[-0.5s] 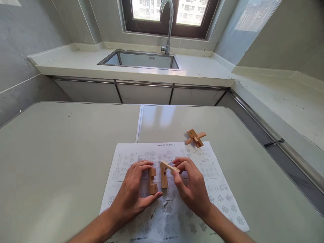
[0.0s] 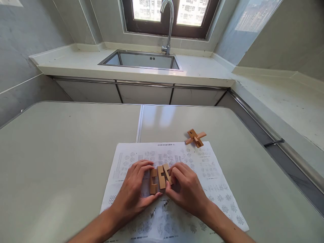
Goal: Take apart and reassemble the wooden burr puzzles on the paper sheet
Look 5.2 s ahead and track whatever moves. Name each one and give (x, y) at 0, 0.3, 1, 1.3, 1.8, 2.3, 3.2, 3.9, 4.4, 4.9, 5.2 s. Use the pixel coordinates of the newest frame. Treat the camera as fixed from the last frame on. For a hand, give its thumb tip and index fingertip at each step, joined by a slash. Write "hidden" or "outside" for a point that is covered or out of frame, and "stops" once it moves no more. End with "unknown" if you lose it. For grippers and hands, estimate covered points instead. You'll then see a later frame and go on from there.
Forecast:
light notched wooden block 1: (153, 181) (150, 181) (136, 178) (124, 163) (119, 161) (115, 158) stops
light notched wooden block 2: (161, 177) (156, 179) (141, 173) (128, 159) (123, 158) (121, 155) stops
light notched wooden block 3: (168, 173) (162, 175) (145, 171) (133, 156) (128, 155) (126, 151) stops
brown slotted wooden slat 1: (196, 140) (196, 140) (196, 140) (196, 140) (196, 140) (196, 140) (185, 148) (172, 179) (171, 173) (172, 175) (174, 171)
brown slotted wooden slat 2: (195, 138) (195, 138) (195, 138) (195, 138) (195, 138) (195, 138) (182, 150) (167, 188) (161, 175) (159, 176) (164, 168)
brown slotted wooden slat 3: (196, 138) (196, 138) (196, 138) (196, 138) (196, 138) (196, 138) (184, 147) (166, 186) (164, 178) (164, 182) (167, 175)
left hand: (158, 189)/(156, 170) (155, 189)/(155, 168) (146, 174)/(147, 163) (135, 160)/(134, 153) (131, 160)/(131, 150) (138, 170)/(144, 169) (153, 174)/(155, 161) (155, 213)/(173, 168) (164, 207)/(162, 159) (163, 214)/(165, 166) (162, 191)/(165, 169)
right hand: (172, 182)/(175, 186) (167, 185)/(168, 188) (167, 181)/(163, 180) (167, 181)/(162, 181) (173, 170)/(170, 170) (197, 143)/(191, 149) (189, 159)/(188, 170) (181, 198)/(184, 207) (172, 180)/(170, 191) (173, 185)/(168, 200) (172, 181)/(170, 195)

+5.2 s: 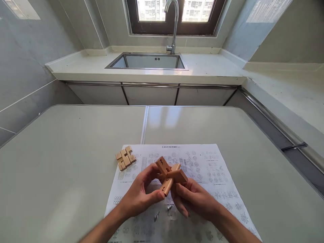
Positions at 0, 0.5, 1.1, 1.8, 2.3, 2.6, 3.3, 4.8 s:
brown slotted wooden slat 1: (178, 176) (169, 179) (145, 155) (142, 159) (140, 158) stops
brown slotted wooden slat 2: (168, 171) (168, 165) (176, 162) (173, 169) (171, 174) (172, 181) (170, 180) (162, 171)
brown slotted wooden slat 3: (171, 180) (174, 169) (178, 167) (175, 173) (174, 177) (172, 185) (183, 184) (178, 177)
left hand: (164, 197)/(169, 173) (162, 179)/(156, 181) (144, 160)/(148, 156) (147, 163)/(148, 156) (151, 169)/(153, 156) (161, 181)/(169, 171) (160, 180)/(171, 169) (162, 179)/(166, 169)
right hand: (175, 186)/(174, 201) (176, 177)/(173, 189) (181, 171)/(170, 172) (178, 175)/(170, 184) (181, 175)/(173, 188) (183, 184)/(182, 187) (185, 178)/(178, 174) (180, 169)/(180, 163)

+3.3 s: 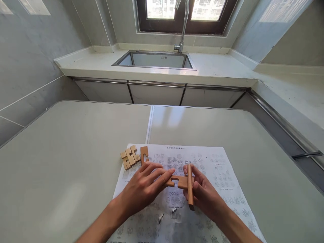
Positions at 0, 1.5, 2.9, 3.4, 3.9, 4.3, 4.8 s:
brown slotted wooden slat 2: (177, 182) (168, 171) (150, 154) (149, 157) stops
brown slotted wooden slat 3: (190, 186) (184, 179) (158, 156) stops
left hand: (166, 181)/(179, 170) (168, 180)/(172, 170) (158, 166)/(158, 154) (178, 196)/(189, 189) stops
right hand: (194, 181)/(185, 176) (186, 171)/(186, 164) (181, 180)/(175, 173) (185, 184)/(180, 188) (185, 186)/(177, 186) stops

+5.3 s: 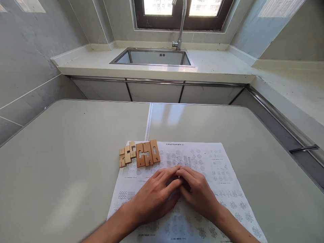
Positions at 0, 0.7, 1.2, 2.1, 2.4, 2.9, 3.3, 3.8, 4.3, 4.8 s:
light notched wooden block 1: (122, 158) (122, 158) (122, 158) (122, 158) (122, 158) (122, 158) hidden hidden hidden (196, 174)
light notched wooden block 2: (128, 155) (128, 155) (128, 155) (128, 155) (128, 155) (128, 155) hidden hidden hidden (202, 175)
light notched wooden block 3: (133, 149) (133, 149) (133, 149) (133, 149) (133, 149) (133, 149) (136, 158) (134, 149) (140, 151) (171, 160)
left hand: (177, 190)/(185, 184) (177, 190)/(184, 183) (177, 190)/(185, 183) (177, 190)/(185, 184) (177, 190)/(185, 184) (174, 189)/(185, 184) (146, 155)/(146, 144) (140, 149)/(135, 139) (144, 150)/(140, 140) (203, 173)/(207, 153)
right hand: (183, 182)/(175, 182) (183, 181)/(174, 181) (183, 181)/(174, 181) (183, 182)/(174, 181) (183, 182)/(175, 183) (181, 181)/(174, 183) (178, 177)/(173, 179) (178, 177)/(173, 179) (179, 177)/(173, 179) (199, 156)/(188, 158)

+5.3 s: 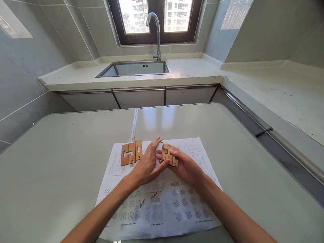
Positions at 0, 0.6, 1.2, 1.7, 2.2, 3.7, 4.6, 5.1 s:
light notched wooden block 1: (165, 153) (162, 157) (157, 163) (155, 161) (156, 162) (156, 162) (157, 164) (156, 162)
light notched wooden block 2: (170, 155) (166, 159) (166, 153) (164, 155) stops
light notched wooden block 3: (175, 157) (173, 161) (175, 156) (173, 159) (177, 153) (162, 163) stops
left hand: (168, 162)/(164, 140) (165, 172)/(162, 147) (164, 174)/(162, 153) (164, 174)/(160, 152) (164, 175)/(160, 152) (165, 174)/(159, 151) (166, 177)/(161, 155) (164, 175)/(158, 152)
right hand: (170, 150)/(163, 146) (167, 153)/(160, 148) (166, 155)/(165, 152) (166, 158)/(163, 151) (170, 154)/(170, 149) (164, 165)/(161, 159) stops

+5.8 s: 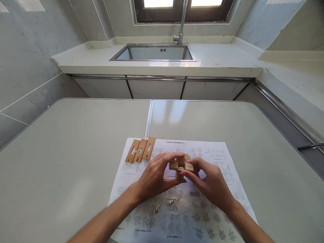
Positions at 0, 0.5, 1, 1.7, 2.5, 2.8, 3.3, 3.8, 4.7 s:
light notched wooden block 1: (180, 170) (180, 178) (180, 176) (171, 158) (172, 159) (173, 160) (175, 164) (177, 168) (177, 169)
light notched wooden block 2: (187, 158) (187, 158) (188, 161) (189, 164) (185, 162) (186, 163) (183, 164) (181, 167) (181, 167)
light notched wooden block 3: (181, 166) (183, 168) (179, 166) (170, 152) (171, 152) (173, 155) (173, 157) (174, 162) (174, 163)
left hand: (185, 180)/(184, 156) (187, 184)/(188, 166) (186, 186)/(185, 160) (180, 169)/(169, 143) (180, 170)/(170, 144) (181, 172)/(172, 145) (181, 175)/(175, 149) (181, 176)/(180, 155) (187, 186)/(181, 155)
right hand: (183, 171)/(186, 171) (185, 170)/(181, 170) (188, 163)/(183, 166) (185, 163)/(188, 162) (187, 166)/(183, 158) (187, 167)/(181, 163) (188, 168)/(181, 161) (188, 170)/(178, 163) (187, 167)/(182, 169)

